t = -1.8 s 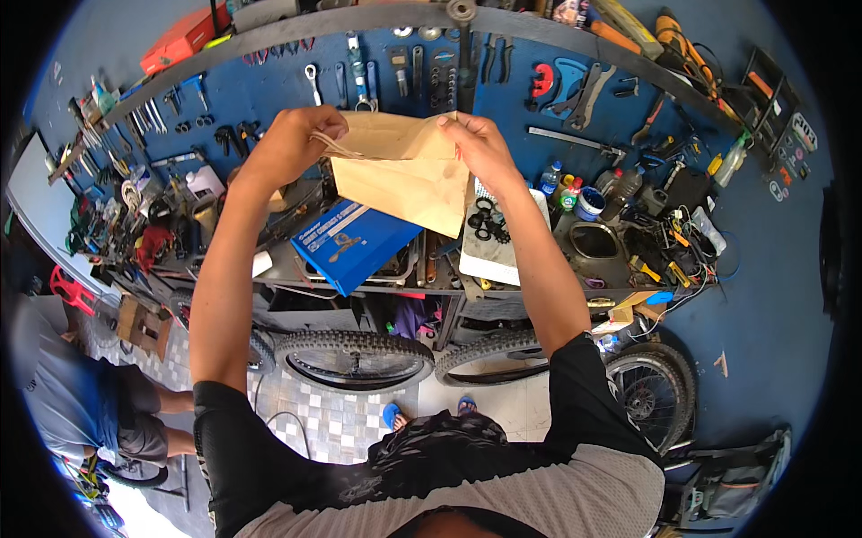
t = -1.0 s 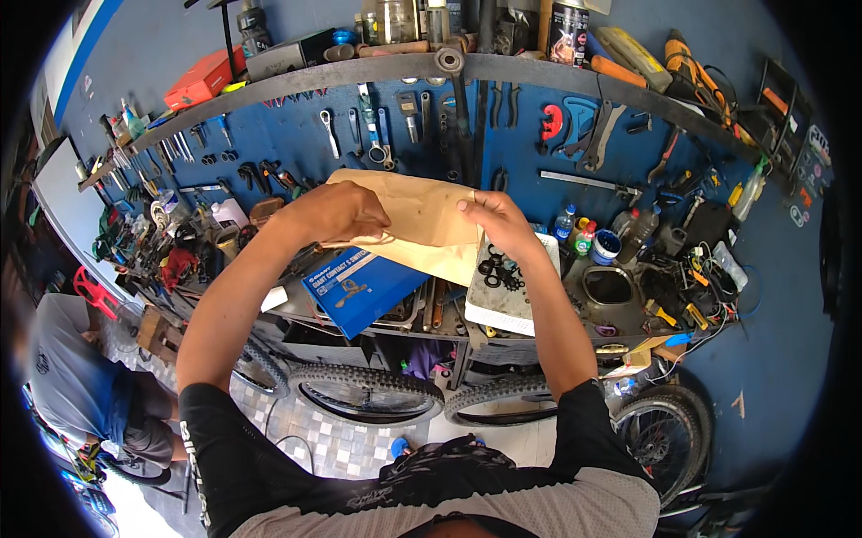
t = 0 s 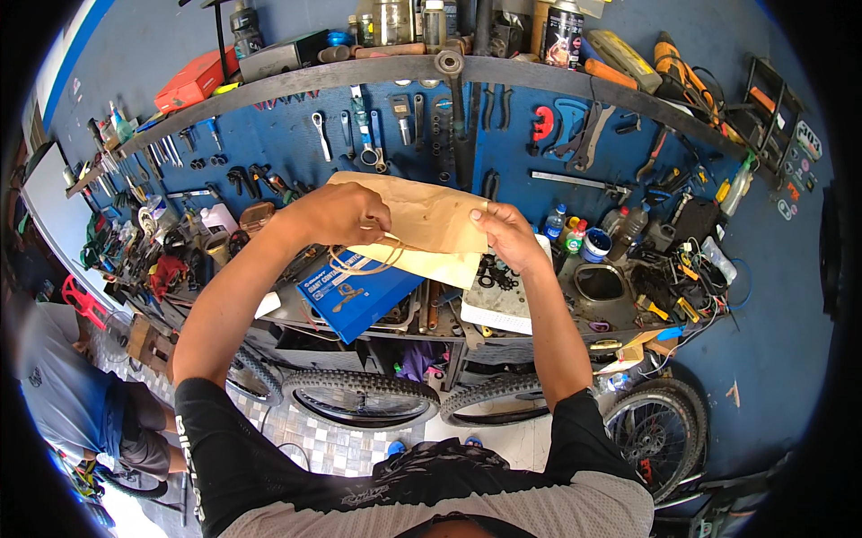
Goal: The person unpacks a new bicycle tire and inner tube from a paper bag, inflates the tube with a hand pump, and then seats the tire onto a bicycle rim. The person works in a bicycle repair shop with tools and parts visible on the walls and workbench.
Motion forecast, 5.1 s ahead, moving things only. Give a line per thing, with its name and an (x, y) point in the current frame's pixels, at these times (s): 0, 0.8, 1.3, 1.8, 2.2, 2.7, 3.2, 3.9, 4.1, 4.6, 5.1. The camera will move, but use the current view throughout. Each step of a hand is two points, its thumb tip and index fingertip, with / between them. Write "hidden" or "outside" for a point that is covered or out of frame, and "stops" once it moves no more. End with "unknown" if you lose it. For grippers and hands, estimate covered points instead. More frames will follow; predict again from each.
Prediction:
brown paper bag: (415, 226) (384, 189) (411, 237) (432, 285) (435, 283) (430, 276) (420, 225) (354, 215) (333, 213) (335, 223) (322, 215)
flat orange box: hidden hidden (404, 222) (404, 222) (427, 225) (451, 243) (484, 268) (578, 258) (543, 278) (456, 317) (549, 216)
left hand: (377, 238)/(380, 227) (367, 113)/(364, 98) (358, 127)/(356, 113) (402, 177)/(404, 168) (425, 191)/(432, 168) (424, 181)/(432, 169) (396, 113)/(394, 106) (307, 92)/(296, 87) (273, 91)/(264, 90) (283, 89)/(275, 85) (256, 81)/(245, 83)
right hand: (473, 209)/(458, 215) (420, 238)/(416, 226) (469, 308)/(465, 304) (481, 363)/(454, 332) (394, 248)/(396, 228) (393, 229)/(400, 211) (525, 279)/(520, 259) (607, 275)/(597, 267) (565, 282)/(561, 282) (471, 306)/(473, 298) (589, 231)/(588, 217)

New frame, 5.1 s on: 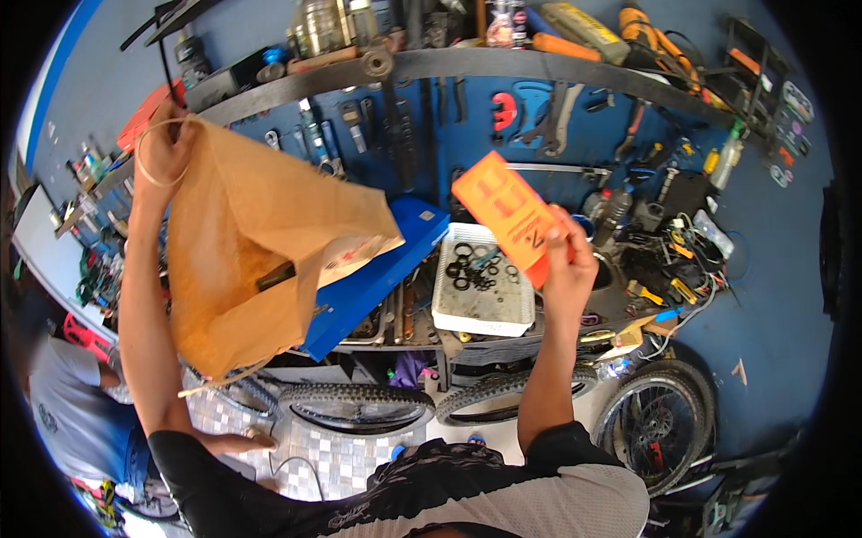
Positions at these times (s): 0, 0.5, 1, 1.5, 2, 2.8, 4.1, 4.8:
brown paper bag: (269, 242) (287, 248) (288, 250) (316, 250) (317, 346) (318, 366) (354, 263) (351, 307)
flat orange box: (509, 215) (598, 24) (561, 30) (548, 32) stops
left hand: (187, 120)/(178, 125) (231, 121)/(225, 117) (231, 132)/(225, 128) (294, 162)/(283, 153) (308, 209)/(299, 202) (318, 255)/(309, 242) (306, 170)/(295, 164) (346, 197)/(337, 189)
right hand: (552, 229)/(552, 212) (630, 24)/(624, 23) (595, 11)/(599, 28) (391, 346)/(393, 340) (388, 360)/(383, 341) (327, 314)/(320, 278) (471, 294)/(504, 255) (430, 296)/(434, 290)

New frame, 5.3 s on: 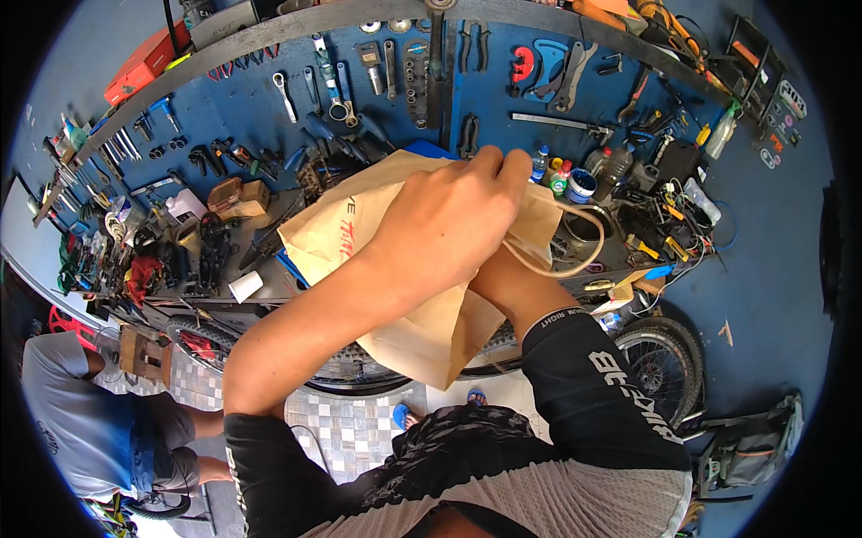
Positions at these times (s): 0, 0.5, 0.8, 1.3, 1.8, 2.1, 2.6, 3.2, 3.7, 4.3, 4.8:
brown paper bag: (404, 269) (425, 231) (363, 179) (231, 240) (370, 393) (414, 403) (488, 397) (588, 407) (615, 412) (613, 427) (607, 414)
small inner tube box: (456, 259) (540, 309) (609, 176) (469, 226) (484, 218) stops
left hand: (493, 203)/(497, 184) (428, 141)/(427, 131) (300, 46)/(291, 32) unknown
right hand: (426, 235)/(409, 214) (563, 315)/(532, 244) (596, 209)/(620, 147) (484, 223)/(454, 208) (558, 323)/(477, 211) (473, 380)/(462, 361) (548, 392)/(545, 381) (609, 417)/(611, 403) (679, 411)/(698, 398) (655, 403)/(662, 401) (596, 451)/(626, 417)

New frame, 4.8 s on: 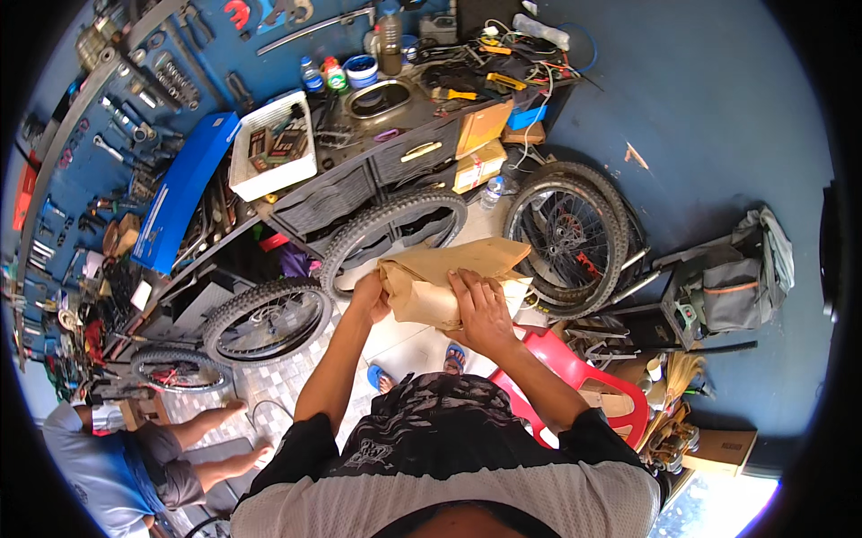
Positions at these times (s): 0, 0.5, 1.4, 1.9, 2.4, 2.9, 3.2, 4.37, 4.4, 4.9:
brown paper bag: (451, 280) (528, 259) (535, 258) (589, 228) (612, 128) (595, 154) (593, 141) (549, 115) stops
left hand: (389, 267)/(400, 256) (464, 295)/(458, 256) (435, 270)/(434, 260) (435, 285)/(436, 279) (473, 253)/(471, 248) (488, 278)/(477, 280) (479, 269)/(467, 272) (299, 171)/(294, 170) (295, 168)/(288, 166) (305, 169)/(272, 161)
right hand: (448, 327)/(456, 278) (519, 257)/(516, 246) (503, 295)/(503, 282) (588, 273)/(599, 263) (608, 137)/(607, 134) (589, 166)/(591, 165) (586, 162)/(587, 149) (436, 212)/(429, 197) (434, 213)/(426, 197) (421, 173)/(404, 162)

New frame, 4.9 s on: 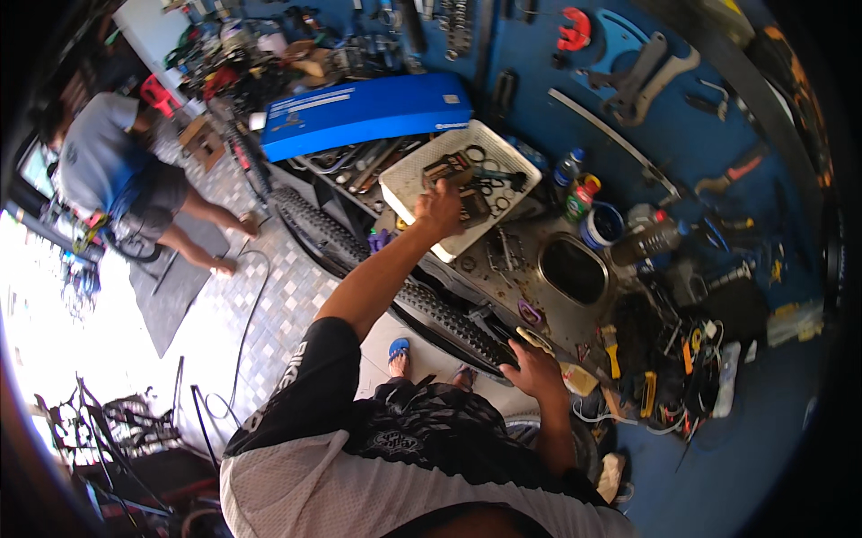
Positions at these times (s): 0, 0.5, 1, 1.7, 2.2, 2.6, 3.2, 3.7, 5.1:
small inner tube box: (466, 206) (406, 232) (389, 281) (388, 275) (378, 263) (365, 254) (354, 270) (352, 249) (385, 288)
left hand: (459, 233)/(450, 189) (392, 234)/(427, 226) (362, 273)/(406, 264) (358, 265)/(404, 257) (358, 257)/(396, 245) (336, 243)/(384, 233) (317, 254)/(366, 237) (355, 266)/(360, 238) (382, 335)/(345, 262)
right hand: (502, 368)/(512, 340) (456, 313)/(475, 255) (411, 299)/(408, 261) (414, 284)/(419, 263) (398, 294)/(412, 259) (390, 295)/(402, 296) (381, 282)/(391, 263) (380, 277)/(394, 253) (402, 309)/(412, 272)

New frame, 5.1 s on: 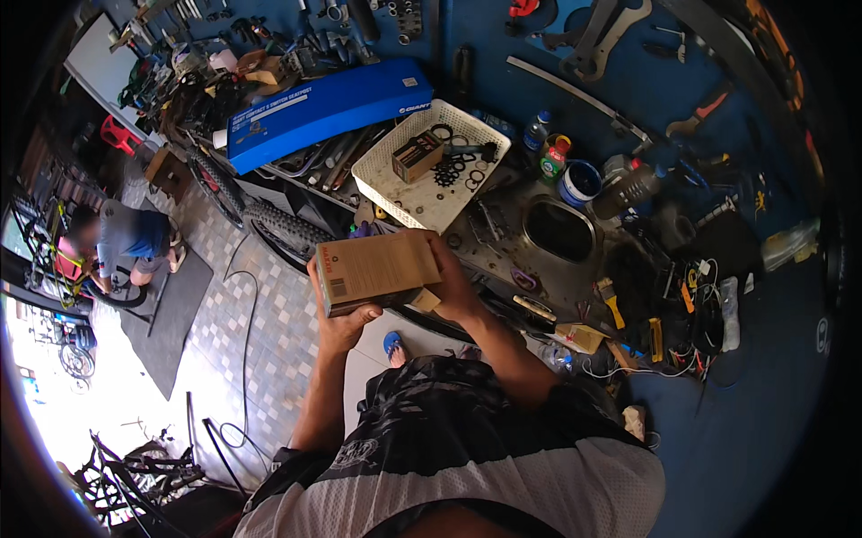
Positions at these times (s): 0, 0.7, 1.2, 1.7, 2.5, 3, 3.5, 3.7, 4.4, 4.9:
small inner tube box: (376, 270) (398, 281) (394, 275) (294, 235) (301, 88) (290, 94) stops
rolled black inner tube: hidden hidden hidden (477, 255) (481, 302) (428, 258) (385, 280) (389, 275) (393, 284) (385, 300)
left hand: (381, 318)/(331, 254) (361, 297)/(382, 266) (351, 278)/(364, 248) (277, 229)/(271, 224) (324, 109)/(315, 74) (420, 273)/(426, 223) (356, 268)/(378, 245) (375, 273)/(375, 248) (396, 295)/(382, 253) (368, 322)/(384, 260)
right hand: (397, 290)/(400, 250) (406, 307)/(419, 252) (410, 297)/(422, 256) (495, 269)/(486, 249) (506, 307)/(493, 289) (441, 272)/(444, 238) (411, 278)/(408, 250) (412, 281)/(412, 254) (420, 285)/(428, 271) (426, 276)/(437, 266)

